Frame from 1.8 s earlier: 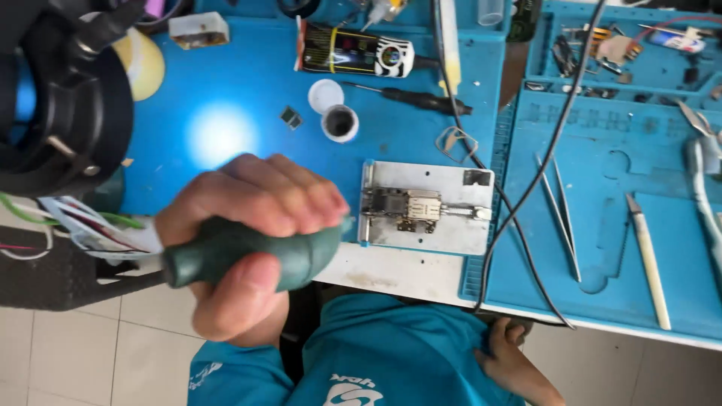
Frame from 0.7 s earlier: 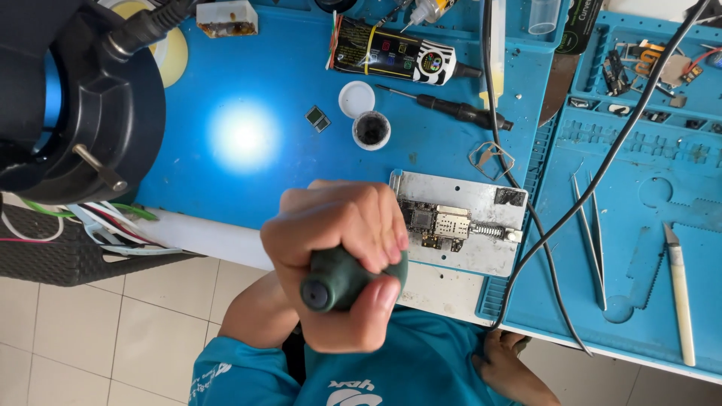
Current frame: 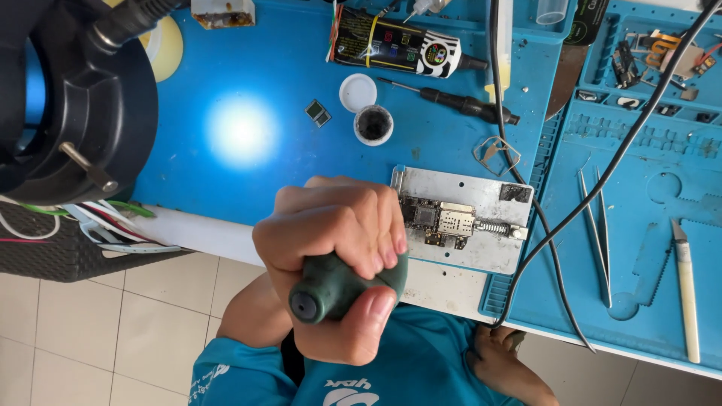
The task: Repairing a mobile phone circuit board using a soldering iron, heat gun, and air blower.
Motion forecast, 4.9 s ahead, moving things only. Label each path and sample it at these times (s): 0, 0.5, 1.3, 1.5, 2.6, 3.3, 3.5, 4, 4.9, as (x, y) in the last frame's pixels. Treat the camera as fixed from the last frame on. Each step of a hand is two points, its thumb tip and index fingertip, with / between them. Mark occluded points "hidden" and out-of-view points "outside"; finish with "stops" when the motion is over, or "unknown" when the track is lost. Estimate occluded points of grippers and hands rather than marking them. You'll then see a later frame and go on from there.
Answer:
green rubber air blower: (345, 282) (346, 304) (386, 289) (384, 285) (414, 337) (398, 306) (395, 299) (392, 284) (391, 281)
left hand: (392, 288)/(366, 274) (387, 326)/(392, 292) (409, 311)/(395, 289) (399, 318)/(387, 289) (410, 362)/(420, 381) (389, 316)/(391, 340) (394, 306)/(387, 333) (386, 312)/(390, 330) (397, 301)/(380, 316)
right hand: (465, 351)/(473, 330) (468, 348)/(474, 329) (471, 349)/(470, 342) (471, 349)/(470, 340) (437, 396)/(431, 375) (411, 358)/(400, 354) (419, 365)/(409, 347) (406, 343)/(398, 326) (429, 355)/(409, 319)

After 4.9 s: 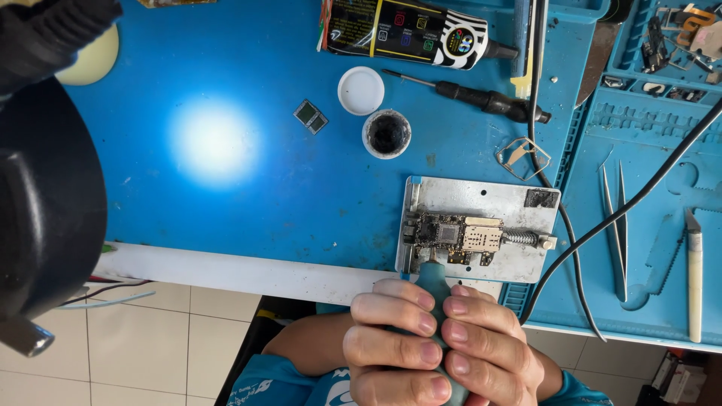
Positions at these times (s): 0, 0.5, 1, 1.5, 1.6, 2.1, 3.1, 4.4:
left hand: (467, 372)/(443, 386) (446, 356)/(445, 386) (442, 375)/(452, 393) (445, 357)/(444, 394) (440, 361)/(442, 395) (449, 384)/(456, 398) (442, 371)/(446, 400) (453, 357)/(458, 399)
right hand: (485, 401)/(454, 359) (475, 391)/(447, 360) (453, 378)/(434, 367) (467, 394)/(447, 364) (461, 395)/(446, 366) (459, 388)/(438, 371) (454, 396)/(441, 377) (464, 395)/(457, 372)

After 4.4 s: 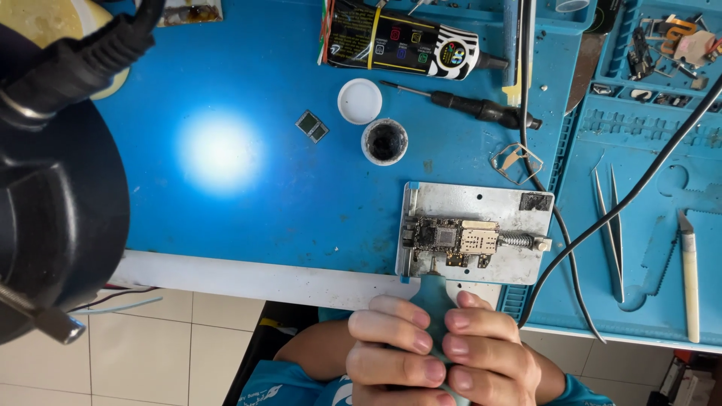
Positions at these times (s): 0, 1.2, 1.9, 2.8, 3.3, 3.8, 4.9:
green rubber air blower: (437, 336) (443, 326) (438, 328) (438, 327) (444, 330) (455, 318) (437, 318)
left hand: (448, 357)/(453, 397) (452, 352)/(461, 392) (487, 386)/(458, 368) (453, 354)/(457, 389) (457, 375)/(464, 392) (473, 368)/(471, 383) (462, 361)/(456, 385)
right hand: (460, 395)/(452, 372) (478, 395)/(451, 365) (496, 394)/(457, 343) (467, 392)/(456, 364) (464, 394)/(461, 375) (497, 395)/(459, 356) (489, 398)/(445, 350)

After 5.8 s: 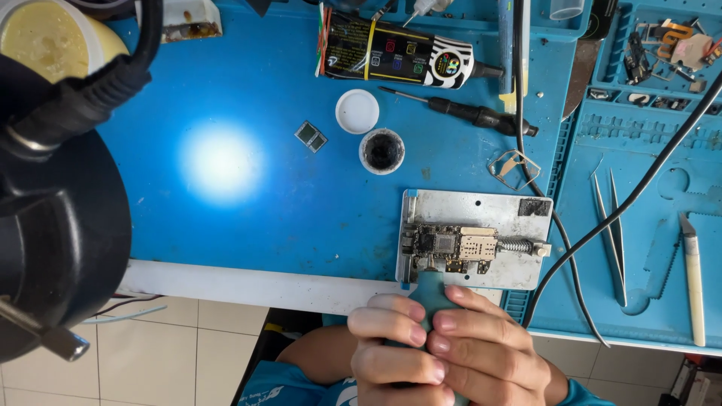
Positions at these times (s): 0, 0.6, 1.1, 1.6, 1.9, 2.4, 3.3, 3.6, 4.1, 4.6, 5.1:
green rubber air blower: (429, 329) (266, 314) (290, 346) stops
white plastic squeeze bottle: hidden outside (716, 204) (575, 244) (572, 244) (573, 244) (579, 245) (575, 250) (578, 253) (575, 236) (578, 242)
left hand: (439, 390)/(453, 399) (236, 337)/(204, 311) (249, 403)/(246, 341) (252, 398)/(249, 338) (253, 398)/(250, 336) (258, 393)/(250, 340) (259, 395)/(251, 341) (258, 392)/(250, 339) (255, 397)/(246, 341) stops
right hand: (458, 385)/(431, 366) outside (671, 217)/(675, 196) (567, 244)/(591, 228) (565, 244)/(586, 229) (574, 242)/(588, 231) (583, 245)/(598, 232) (580, 253)/(593, 236) (578, 249)/(592, 238) (577, 243)/(593, 226) (583, 249)/(600, 232)

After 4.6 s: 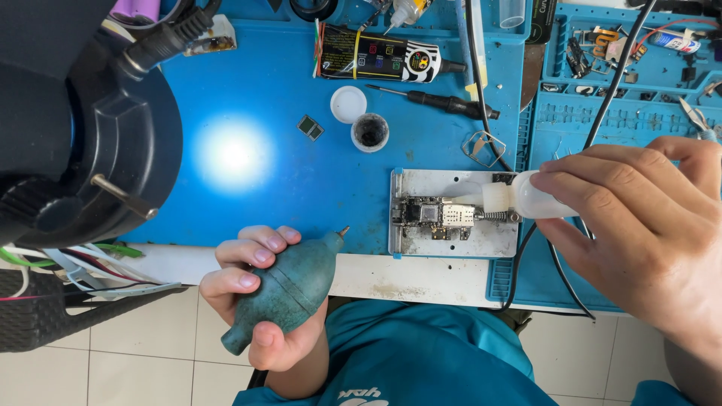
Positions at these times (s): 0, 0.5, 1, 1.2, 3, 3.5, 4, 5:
green rubber air blower: (287, 289) (287, 288) (288, 287) (289, 288) (247, 242) (238, 250) (244, 252) (246, 251)
white plastic squeeze bottle: (536, 195) (539, 200) (538, 211) (567, 208) (656, 131) stops
grey-green toothbrush: (708, 135) (708, 135) (708, 135) (708, 135) hidden (506, 246) (523, 237) (503, 226)
left hand: (262, 328)/(255, 285) (263, 326)/(255, 285) (264, 325)/(256, 284) (262, 325)/(254, 283) (202, 273)/(207, 236) (195, 280)/(200, 243) (202, 281)/(205, 246) (204, 283)/(207, 245)
right hand: (539, 203)/(547, 182) (545, 208)/(554, 187) (542, 217)/(551, 195) (566, 225)/(583, 184) unknown

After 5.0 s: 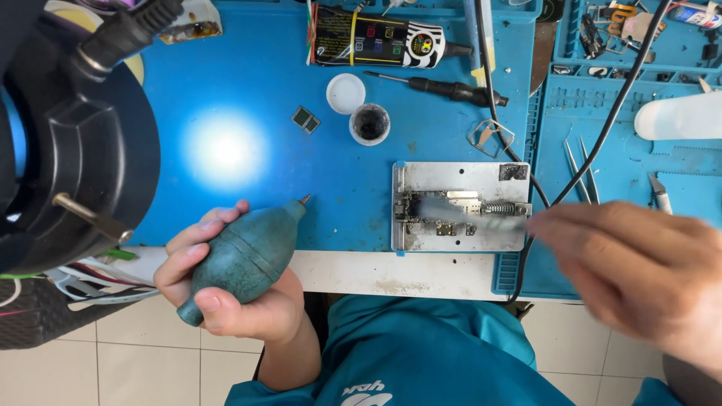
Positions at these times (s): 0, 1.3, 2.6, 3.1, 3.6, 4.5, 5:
grey-green toothbrush: (517, 224) (531, 204) (517, 203) (508, 220) (543, 232) (521, 222) (547, 197)
right hand: (555, 250)/(535, 232) (568, 233)/(544, 214) (572, 221)/(530, 204) (559, 237)/(525, 225) (598, 256)/(558, 231) (557, 236)/(532, 223) (587, 209)/(560, 197)

